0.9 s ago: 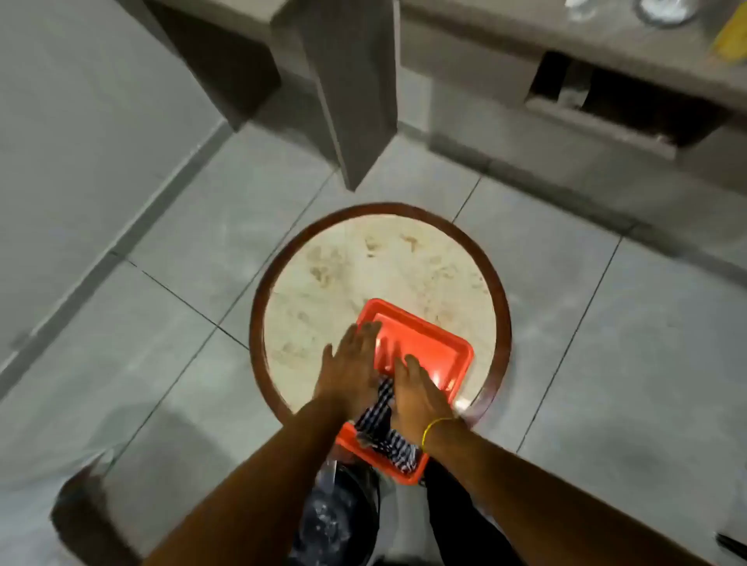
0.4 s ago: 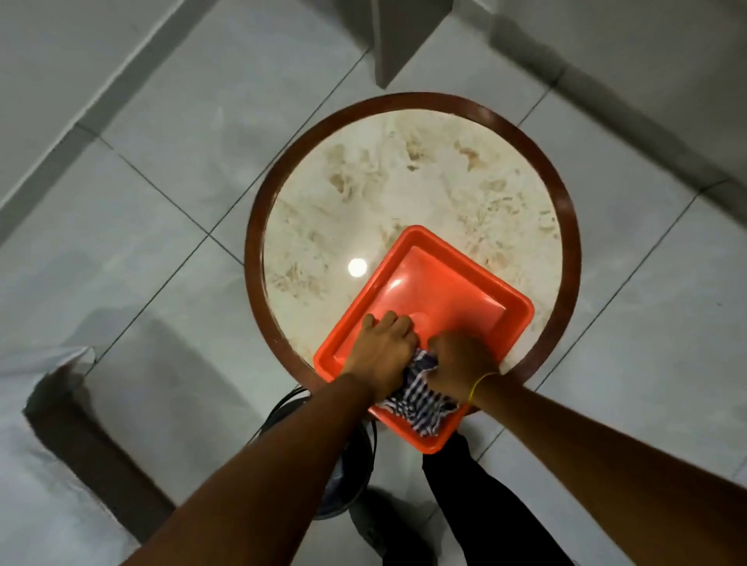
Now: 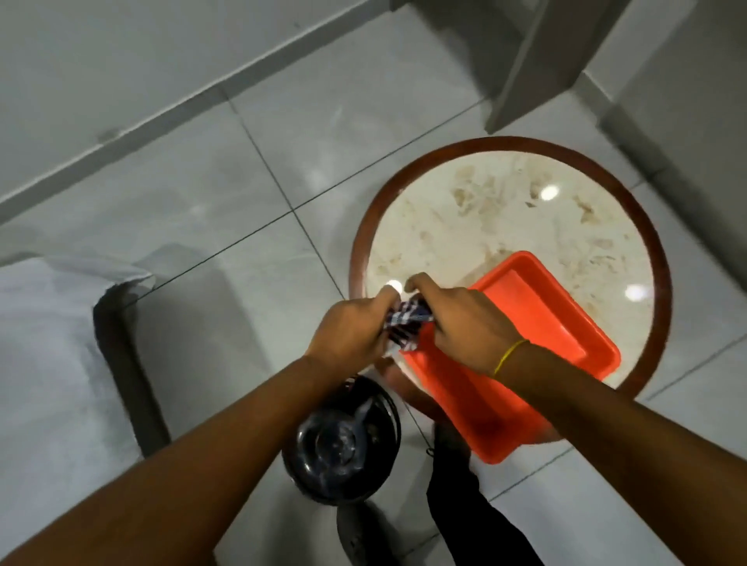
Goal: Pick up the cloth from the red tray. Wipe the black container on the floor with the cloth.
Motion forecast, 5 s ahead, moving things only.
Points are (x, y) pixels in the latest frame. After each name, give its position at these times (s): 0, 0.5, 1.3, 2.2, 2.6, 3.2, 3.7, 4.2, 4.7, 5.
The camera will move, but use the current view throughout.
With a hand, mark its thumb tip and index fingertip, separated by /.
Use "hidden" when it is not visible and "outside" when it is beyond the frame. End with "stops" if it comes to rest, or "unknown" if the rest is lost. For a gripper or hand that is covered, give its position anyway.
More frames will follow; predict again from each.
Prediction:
black and white checkered cloth: (407, 321) (317, 411) (302, 436) (300, 463) (324, 436) (340, 467) (335, 469) (318, 430) (349, 457) (352, 454)
left hand: (388, 332)/(392, 305) (323, 447)/(323, 411) (269, 421)/(296, 428) (273, 414)/(291, 426) (280, 415)/(289, 433) (277, 421)/(277, 443) stops
right hand: (438, 325)/(412, 291) (339, 438)/(317, 405) (297, 445)/(293, 415) (311, 492)/(288, 473) (324, 439)/(337, 408) (334, 458)/(380, 480) (348, 498)/(325, 474) (316, 426)/(332, 398) (377, 474)/(346, 466) (368, 485)/(344, 458)

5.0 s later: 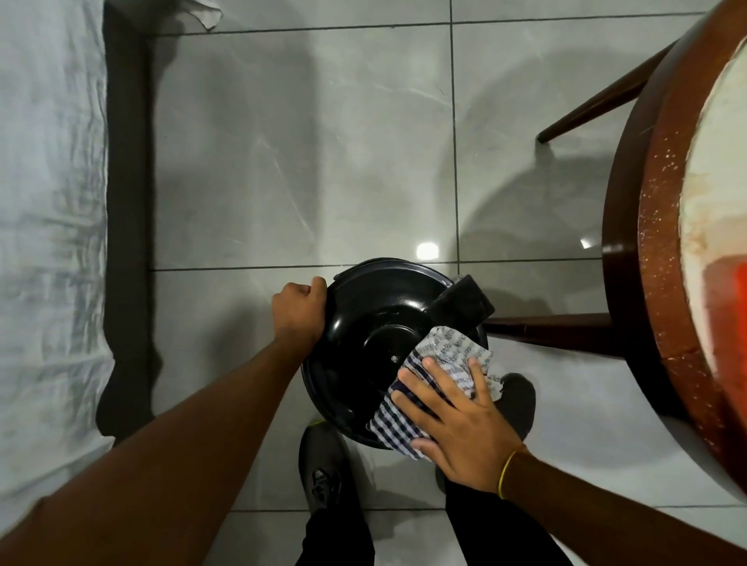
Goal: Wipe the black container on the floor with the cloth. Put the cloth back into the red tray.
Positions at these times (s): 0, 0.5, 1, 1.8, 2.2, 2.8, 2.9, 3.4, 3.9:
black and white checkered cloth: (432, 387) (401, 318) (407, 316) (388, 328) (449, 304) (363, 347) (357, 328) (362, 341) (470, 285)
left hand: (313, 282)/(307, 312) (309, 282)/(304, 313) (309, 282)/(305, 311) (315, 287)/(312, 311) (320, 287)/(312, 313) (327, 287)/(319, 314) (327, 293)/(323, 315) (357, 320)/(338, 304) (453, 287)/(442, 254)
right hand: (414, 436)/(401, 384) (367, 329)/(382, 282) (364, 341)/(374, 285) (352, 375)/(346, 318) (415, 296)/(459, 277) (400, 326)/(363, 312) (397, 312)/(352, 302) (367, 365)/(422, 318) (495, 329)/(498, 316)

